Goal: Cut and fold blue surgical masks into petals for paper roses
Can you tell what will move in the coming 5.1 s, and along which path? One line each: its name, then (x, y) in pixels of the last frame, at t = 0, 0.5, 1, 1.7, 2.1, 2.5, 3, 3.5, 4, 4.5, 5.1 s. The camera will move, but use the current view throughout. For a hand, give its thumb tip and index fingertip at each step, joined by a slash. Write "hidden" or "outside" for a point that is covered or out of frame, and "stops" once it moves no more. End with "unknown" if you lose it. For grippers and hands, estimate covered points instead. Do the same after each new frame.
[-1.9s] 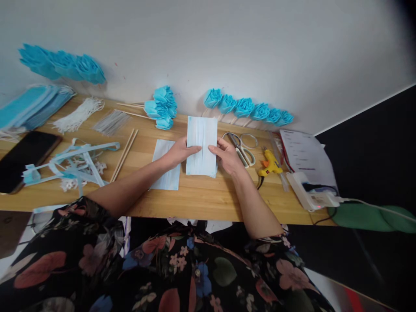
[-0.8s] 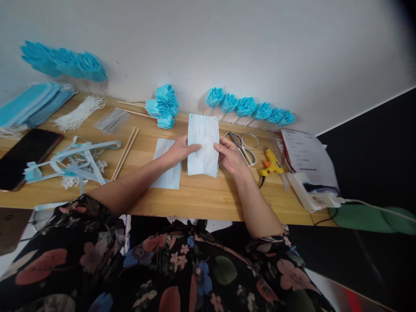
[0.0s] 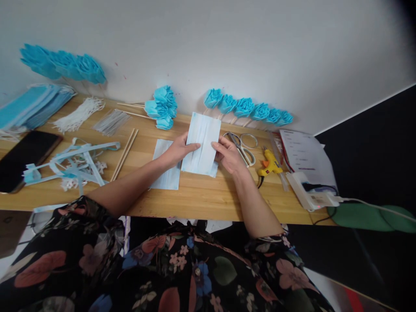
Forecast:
large pleated light blue mask sheet: (202, 144) (205, 155) (207, 159) (205, 152) (204, 149) (199, 145) (204, 140) (204, 132) (206, 135) (207, 138) (202, 139)
left hand: (202, 145)/(201, 135) (201, 135)/(196, 144) (198, 131)/(192, 146) (199, 135)/(190, 144) (197, 129)/(186, 142) (191, 123)/(184, 136) (198, 139)/(196, 128) (195, 131)/(193, 119) (204, 143)/(200, 133) (202, 151)/(202, 139) (193, 130)/(191, 129)
right hand: (212, 143)/(210, 139) (214, 142)/(211, 140) (218, 138)/(218, 145) (222, 137)/(221, 143) (227, 133)/(220, 135) (215, 142)/(215, 146) (222, 137)/(222, 141) (219, 140)/(216, 138) (217, 140)/(216, 135) (233, 131)/(222, 131) (228, 135)/(217, 134)

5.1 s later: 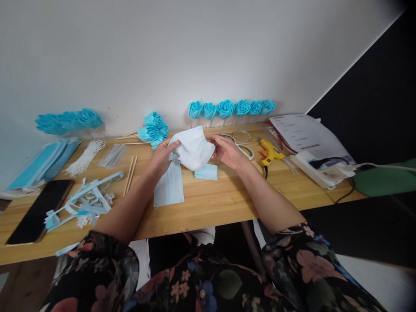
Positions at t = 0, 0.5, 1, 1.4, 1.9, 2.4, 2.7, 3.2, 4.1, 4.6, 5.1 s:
large pleated light blue mask sheet: (193, 148) (198, 151) (199, 149) (198, 146) (197, 144) (193, 140) (204, 141) (206, 151) (160, 129) (170, 139) (186, 154)
few small cut mask pieces: (195, 170) (195, 170) (195, 170) (195, 170) (195, 170) (195, 170) (195, 170) (195, 168) (195, 165) (200, 155) (207, 148)
left hand: (183, 142)/(182, 142) (172, 132)/(187, 136) (185, 144)/(179, 130) (178, 140)/(175, 148) (172, 134)/(171, 144) (170, 133)/(168, 142) (191, 147)/(188, 139) (181, 148)/(194, 159) (169, 138)/(168, 136) (173, 144)/(169, 136) (187, 144)/(183, 132)
right hand: (214, 138)/(205, 140) (218, 131)/(222, 144) (214, 134)/(216, 145) (218, 132)/(221, 144) (219, 130)/(226, 144) (214, 134)/(215, 143) (224, 127)/(226, 135) (221, 130)/(223, 137) (196, 155)/(203, 159) (198, 155)/(200, 156) (203, 146)/(202, 144)

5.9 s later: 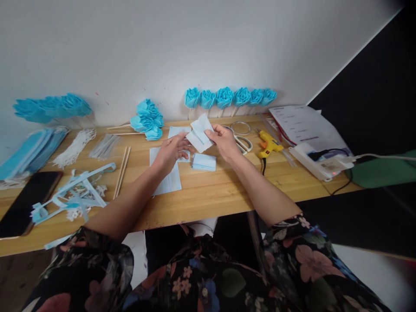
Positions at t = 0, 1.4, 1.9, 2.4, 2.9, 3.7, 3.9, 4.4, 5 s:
few small cut mask pieces: (200, 133) (194, 144) (192, 141) (193, 142) (196, 146) (211, 139) (208, 150) (204, 160) (205, 160)
left hand: (187, 133)/(192, 137) (190, 135)/(192, 142) (189, 135)/(190, 140) (190, 136)/(192, 140) (195, 140)/(192, 147) (206, 178)/(210, 172) (208, 188)/(209, 178) (210, 188)/(208, 180) (209, 179)/(207, 177)
right hand: (204, 131)/(206, 132) (198, 141)/(199, 144) (198, 140)/(198, 125) (200, 136)/(203, 140) (198, 139)/(196, 137) (211, 132)/(213, 135) (206, 143)/(208, 144) (207, 156)/(206, 157) (207, 156)/(205, 157)

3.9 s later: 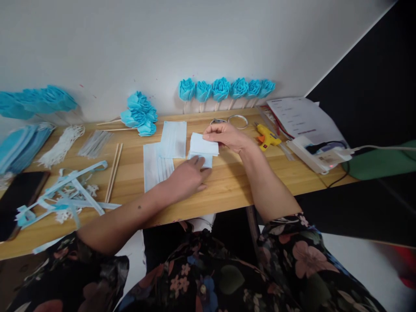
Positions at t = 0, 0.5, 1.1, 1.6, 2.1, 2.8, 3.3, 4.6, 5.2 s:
few small cut mask pieces: (204, 145) (200, 155) (201, 156) (199, 157) (198, 155) (192, 140) (194, 141) (194, 144) (191, 140)
stack of small blue mask rectangles: (202, 160) (202, 161) (202, 159) (200, 158) (199, 156) (192, 143) (194, 144) (194, 146) (192, 142)
left hand: (205, 184)/(206, 174) (207, 185)/(204, 176) (206, 176)/(204, 173) (207, 183)/(203, 178) (206, 169)/(204, 167) (187, 146)/(186, 146) (193, 151)/(190, 145) (193, 151)/(190, 148) (195, 144)/(189, 146)
right hand: (201, 137)/(204, 139) (203, 152)/(202, 153) (204, 152)/(202, 153) (202, 157)/(202, 154) (201, 156)/(203, 153) (196, 148)/(191, 139) (198, 149)/(192, 140) (199, 151)/(201, 147) (198, 137)/(198, 136)

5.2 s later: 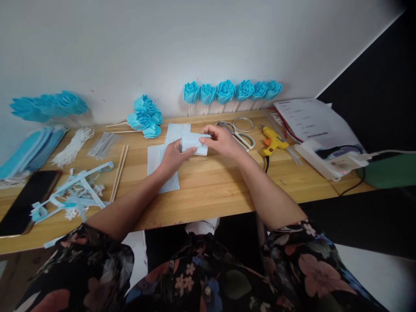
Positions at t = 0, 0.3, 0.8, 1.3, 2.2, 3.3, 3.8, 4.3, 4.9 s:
few small cut mask pieces: (194, 143) (194, 147) (187, 139) (204, 140) (197, 143) (210, 149) (194, 143) (195, 148) (197, 143)
stack of small blue mask rectangles: (194, 145) (194, 149) (187, 140) (204, 141) (197, 144) (211, 150) (194, 144) (195, 149) (197, 145)
left hand: (197, 147)/(192, 149) (195, 143)/(191, 144) (186, 135)/(184, 136) (182, 133)/(186, 133) (195, 144)/(189, 147) (189, 138)/(190, 137) (192, 140)/(189, 143) (194, 143)/(190, 143) (193, 149)/(186, 152)
right hand: (200, 140)/(201, 139) (198, 144)/(199, 142) (194, 146)/(190, 134) (203, 135)/(203, 133) (196, 146)/(193, 136) (206, 145)/(207, 146) (196, 138)/(196, 136) (195, 141)/(193, 140) (203, 149)/(206, 147)

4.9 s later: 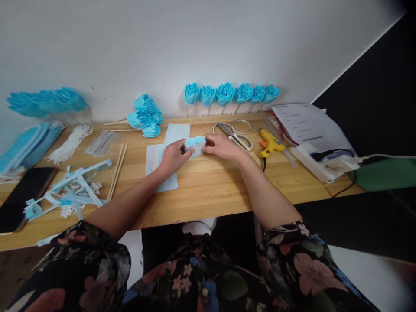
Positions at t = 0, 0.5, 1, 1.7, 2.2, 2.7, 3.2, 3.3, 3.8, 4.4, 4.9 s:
few small cut mask pieces: (196, 143) (195, 143) (194, 145) (199, 146) (191, 143) (191, 141) (194, 141) (193, 142) (188, 140) (192, 135) (190, 142)
stack of small blue mask rectangles: (196, 146) (195, 146) (194, 147) (199, 147) (191, 143) (191, 141) (194, 142) (193, 142) (188, 140) (192, 135) (190, 142)
left hand: (192, 149)/(185, 152) (194, 151)/(190, 147) (194, 151)/(189, 148) (196, 142)/(192, 142) (189, 138)/(186, 140) (188, 137)/(184, 139) (198, 145)/(190, 140) (195, 142)/(190, 139) (188, 138)/(186, 140) (187, 135)/(186, 135) (181, 135)/(181, 136)
right hand: (202, 149)/(205, 148) (202, 151)/(205, 148) (198, 150)/(202, 147) (199, 140)/(199, 141) (195, 149)/(189, 131) (196, 137)/(196, 138) (199, 135)/(200, 137) (198, 136)/(201, 139) (195, 142)/(197, 142) (201, 133)/(199, 131) (203, 138)/(197, 138)

